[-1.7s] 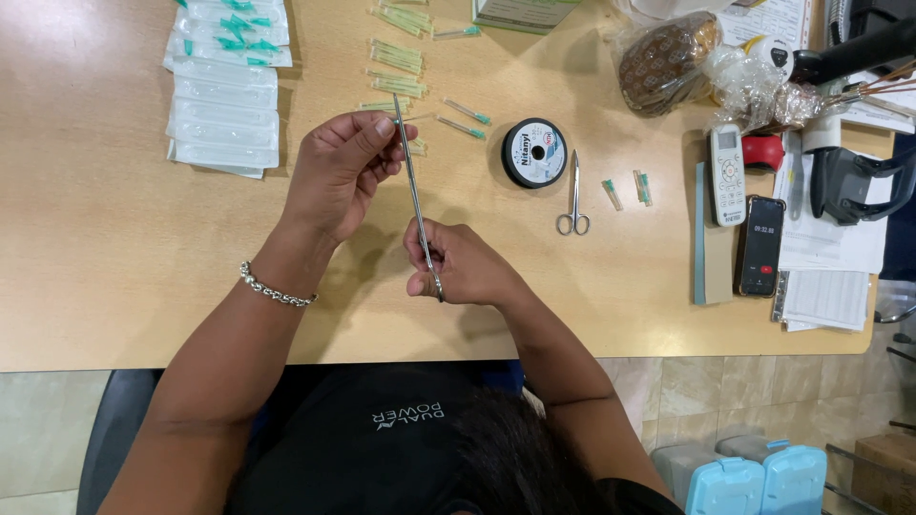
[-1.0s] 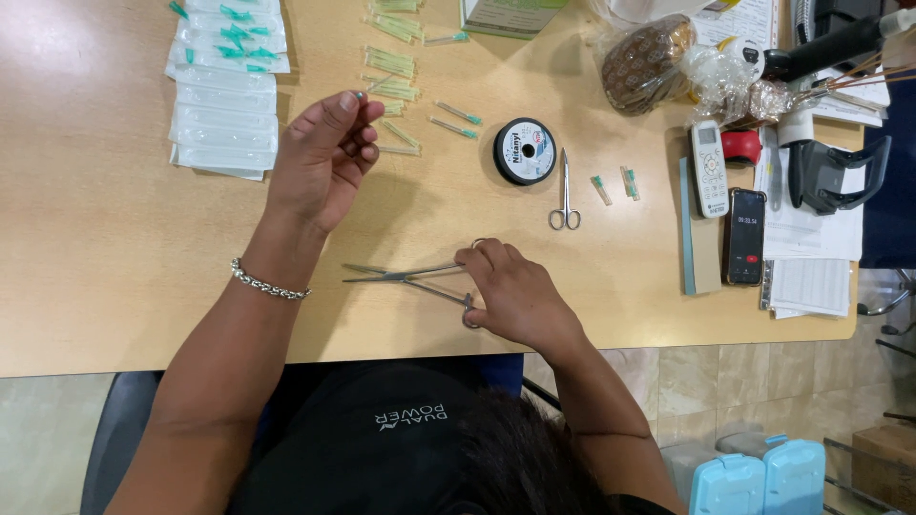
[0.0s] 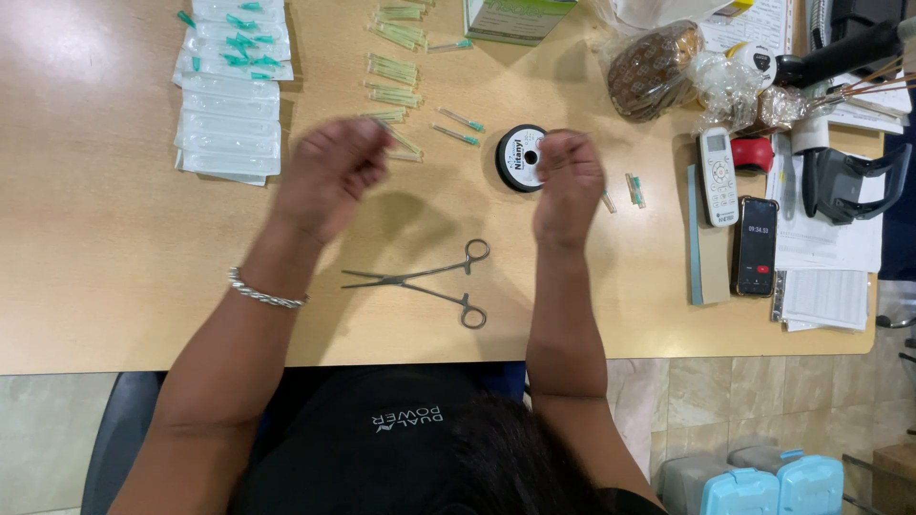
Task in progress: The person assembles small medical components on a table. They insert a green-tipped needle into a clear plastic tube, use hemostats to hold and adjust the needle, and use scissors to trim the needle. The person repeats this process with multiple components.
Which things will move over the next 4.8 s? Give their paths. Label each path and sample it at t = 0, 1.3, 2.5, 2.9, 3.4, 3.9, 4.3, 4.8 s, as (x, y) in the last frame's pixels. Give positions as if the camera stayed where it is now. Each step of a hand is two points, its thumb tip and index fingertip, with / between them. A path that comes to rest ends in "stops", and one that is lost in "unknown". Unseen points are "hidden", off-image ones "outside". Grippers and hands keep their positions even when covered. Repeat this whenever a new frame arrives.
left hand: (374, 127)/(377, 130) (417, 182)/(404, 188) (440, 197)/(440, 192) stops
right hand: (554, 132)/(546, 151) (424, 179)/(433, 186) (462, 169)/(447, 167) (459, 170)/(455, 177) (454, 176)/(454, 184) (456, 178)/(453, 182) (459, 172)/(456, 178) (454, 179)/(454, 186)

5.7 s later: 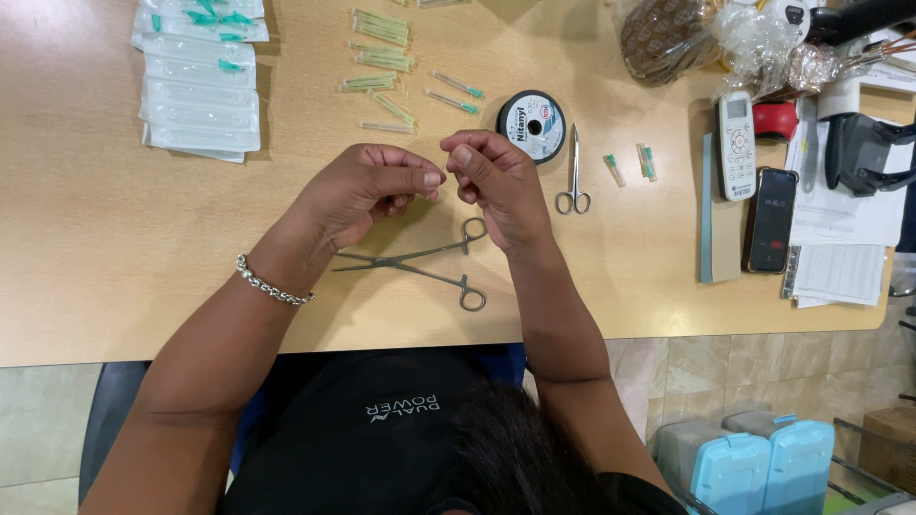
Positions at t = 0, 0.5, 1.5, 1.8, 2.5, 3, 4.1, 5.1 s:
steel hemostat forceps: (406, 262) (408, 263) (432, 257) (415, 176) (413, 151) (413, 148) (414, 150) (400, 170)
thin metal needle: (444, 176) (415, 145) (348, 71) (366, 79) (398, 106) (399, 109) (397, 111) (354, 75)
left hand: (439, 180)/(440, 174) (413, 145)/(413, 142) (353, 83)/(351, 84) (360, 88)/(361, 82) (404, 115)/(396, 111) (398, 123)/(396, 117) (392, 125)/(391, 114) (349, 82)/(350, 70)
right hand: (459, 148)/(450, 143) (471, 293)/(459, 241) (455, 311)/(467, 269) (444, 269)/(401, 257) (496, 222)/(404, 233) (499, 221)/(411, 234) (436, 221)/(432, 251) (463, 248)/(407, 264)

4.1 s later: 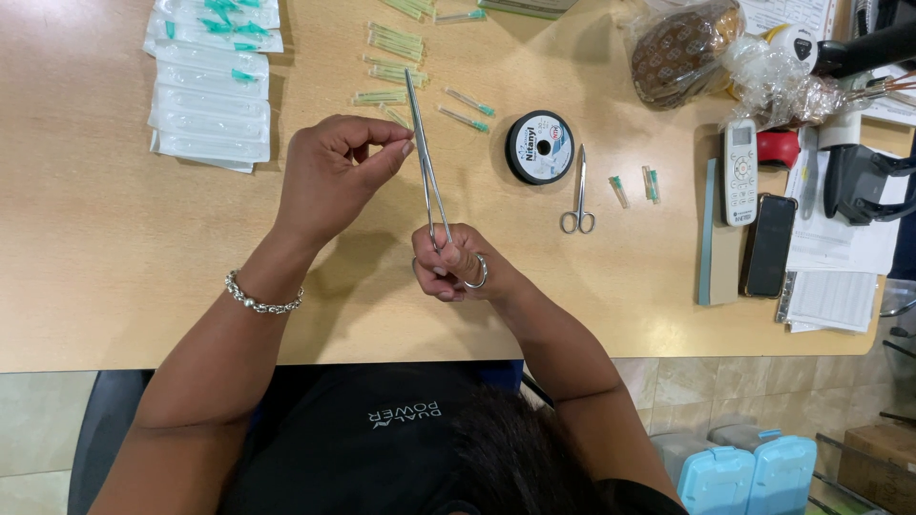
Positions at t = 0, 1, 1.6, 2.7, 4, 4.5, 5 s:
steel hemostat forceps: (429, 173) (416, 195) (434, 173) (427, 174) (453, 205) stops
thin metal needle: (414, 133) (373, 96) (420, 136) (412, 137) (402, 138) (405, 141) (397, 141)
left hand: (408, 147)/(407, 136) (367, 102)/(369, 91) (416, 149)/(418, 146) (404, 147)/(410, 139) (401, 142)/(399, 129) (406, 152)/(401, 140) (395, 153)/(396, 140)
right hand: (448, 244)/(440, 271) (476, 277)/(416, 285) (519, 241)/(425, 269) (512, 232)/(441, 269) (486, 293)/(477, 276) (474, 294)/(483, 274) (460, 285)/(478, 271)

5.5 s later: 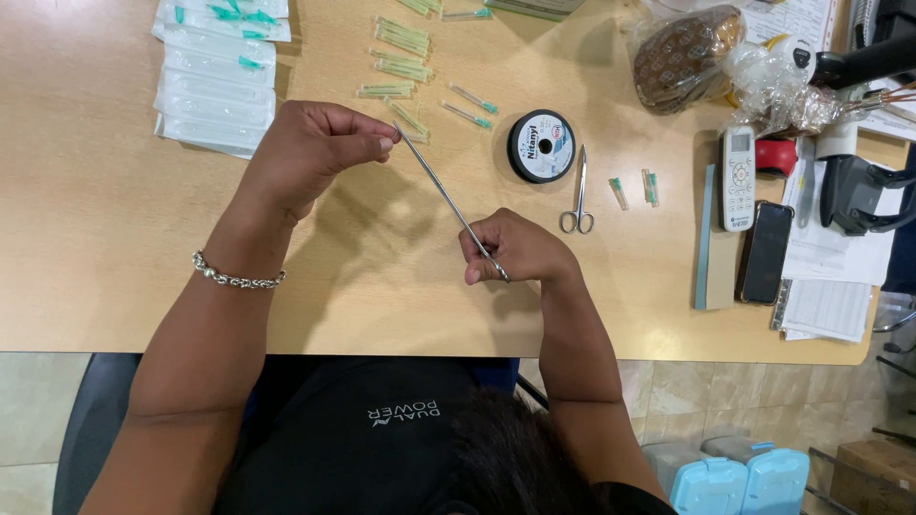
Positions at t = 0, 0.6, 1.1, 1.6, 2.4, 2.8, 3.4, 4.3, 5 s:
steel hemostat forceps: (449, 200) (446, 201) (445, 203) (443, 204) (443, 206) (468, 193) (431, 219) (475, 233) (475, 233)
thin metal needle: (396, 133) (394, 134) (393, 133) (393, 134) (393, 135) (384, 127) (414, 154) (453, 190) (454, 171)
left hand: (393, 149)/(395, 131) (389, 149)/(391, 132) (388, 147)/(389, 129) (389, 148)/(390, 130) (390, 146)/(388, 129) (380, 134)/(383, 115) (413, 144)/(415, 132) (448, 195)/(449, 191) (445, 180)/(449, 174)
right hand: (461, 282)/(479, 270) (456, 281)/(475, 269) (448, 277)/(472, 266) (450, 283)/(474, 268) (447, 279)/(471, 267) (462, 284)/(476, 242) (474, 234)/(467, 207) (482, 162)/(470, 165) (464, 167)/(458, 162)

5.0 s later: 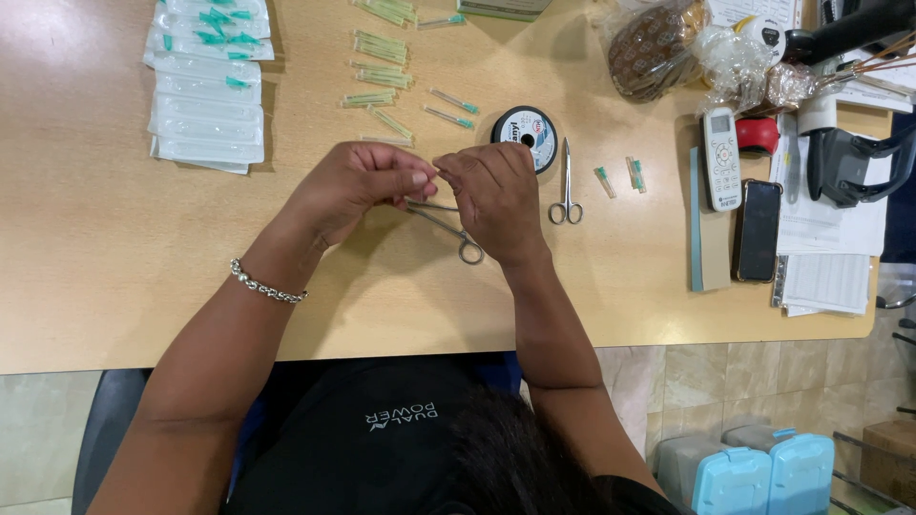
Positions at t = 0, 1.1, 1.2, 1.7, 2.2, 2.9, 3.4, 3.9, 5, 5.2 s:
left hand: (427, 180)/(432, 175) (428, 212)/(437, 188) (410, 162)/(415, 138) (433, 205)/(443, 181) (437, 216)/(447, 194) (431, 205)/(439, 184) (430, 187)/(436, 174) (426, 171)/(429, 156) (417, 176)/(436, 168) (418, 178)/(435, 169)
right hand: (446, 167)/(439, 163) (444, 165)/(443, 166) (422, 183)/(428, 182) (447, 166)/(444, 168) (458, 164)/(450, 170) (449, 169)/(446, 170) (440, 169)/(438, 172) (447, 166)/(440, 171) (441, 179)/(438, 184) (438, 180)/(442, 184)

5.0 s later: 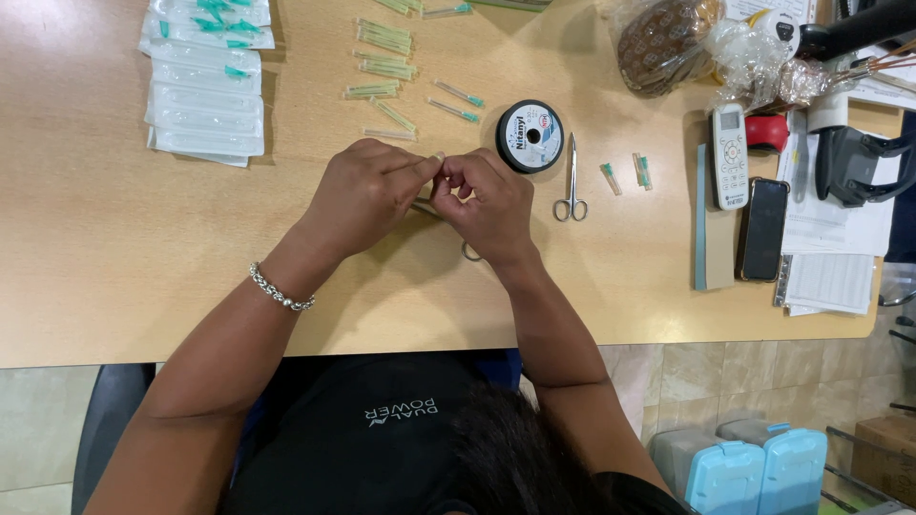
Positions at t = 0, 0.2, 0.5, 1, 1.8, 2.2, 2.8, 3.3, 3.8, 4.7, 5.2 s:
thin metal needle: (438, 156) (439, 157) (442, 165) hidden hidden (445, 177) hidden hidden hidden (446, 164) (447, 167)
clear plastic needle cap: (389, 134) (389, 134) (389, 134) (389, 134) (389, 134) (389, 134) (389, 134) (389, 134) (389, 134) (406, 147) (434, 162)
left hand: (422, 171)/(442, 163) (423, 173)/(441, 163) (423, 174)/(443, 161) (430, 224)/(430, 166) (434, 203)/(428, 143) (436, 179)/(439, 175) (426, 173)/(424, 179) (426, 180)/(430, 182) (425, 191)/(424, 183) (389, 138)/(385, 138) (417, 154)/(417, 156)
right hand: (447, 175)/(444, 179) (443, 175)/(448, 179) (446, 172)/(447, 170) (436, 222)/(424, 176) (439, 185)/(439, 183) (450, 175)/(451, 175) (410, 196)/(433, 151) (426, 187)/(423, 162) (429, 184)/(425, 174) (455, 166)/(454, 167) (457, 164)/(458, 164)

